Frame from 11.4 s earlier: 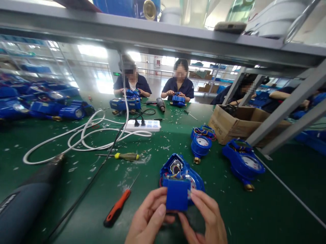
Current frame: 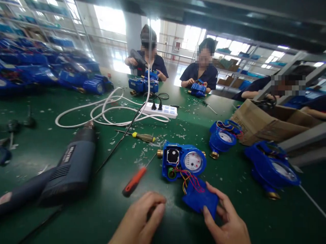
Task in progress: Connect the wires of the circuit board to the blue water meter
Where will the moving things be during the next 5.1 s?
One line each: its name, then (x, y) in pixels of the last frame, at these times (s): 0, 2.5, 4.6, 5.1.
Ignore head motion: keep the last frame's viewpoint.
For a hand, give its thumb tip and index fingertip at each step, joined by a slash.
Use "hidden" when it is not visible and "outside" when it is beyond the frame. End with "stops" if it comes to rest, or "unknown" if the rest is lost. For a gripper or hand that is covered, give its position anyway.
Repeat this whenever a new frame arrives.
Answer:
circuit board in blue housing with wires: (201, 197) (189, 217) hidden (172, 210)
left hand: (159, 204)/(162, 203) (179, 211)/(179, 216) (163, 196)/(170, 196) unknown
right hand: (205, 205)/(209, 188) (183, 198)/(177, 202) unknown

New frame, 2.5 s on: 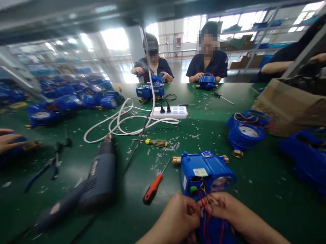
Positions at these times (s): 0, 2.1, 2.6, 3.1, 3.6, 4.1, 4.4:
circuit board in blue housing with wires: (214, 229) hidden (193, 220) (193, 233) (192, 227) (196, 226) (193, 231)
left hand: (202, 221)/(203, 226) (183, 203)/(191, 203) unknown

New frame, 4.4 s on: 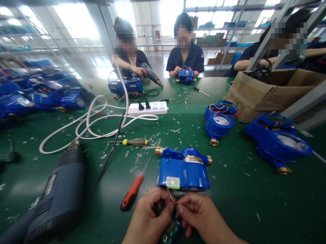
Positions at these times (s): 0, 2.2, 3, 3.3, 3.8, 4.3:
circuit board in blue housing with wires: (172, 229) (172, 213) (165, 216) (167, 217) (164, 221) (163, 226)
left hand: (173, 203)/(174, 209) (166, 195)/(171, 194) (162, 195)/(166, 200) (163, 198)/(167, 201) (162, 198)/(165, 201) (162, 200)/(167, 204)
right hand: (175, 207)/(175, 212) (173, 195)/(168, 196) (175, 200)/(169, 201) (173, 201)/(168, 202) (172, 201)/(167, 203) (173, 204)/(169, 207)

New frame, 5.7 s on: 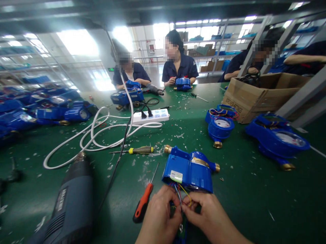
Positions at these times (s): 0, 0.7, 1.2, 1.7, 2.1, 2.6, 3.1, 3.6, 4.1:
circuit board in blue housing with wires: (181, 232) (182, 235) (183, 237) (180, 242) (183, 233) (182, 231) (182, 229) (180, 230) (176, 225)
left hand: (175, 208)/(179, 210) (177, 215)/(181, 212) (175, 211)/(181, 214) (176, 211)/(181, 215) (180, 208)/(185, 209) (181, 206)/(187, 206) (179, 205)/(186, 211) (178, 202)/(183, 209) (173, 195)/(175, 200)

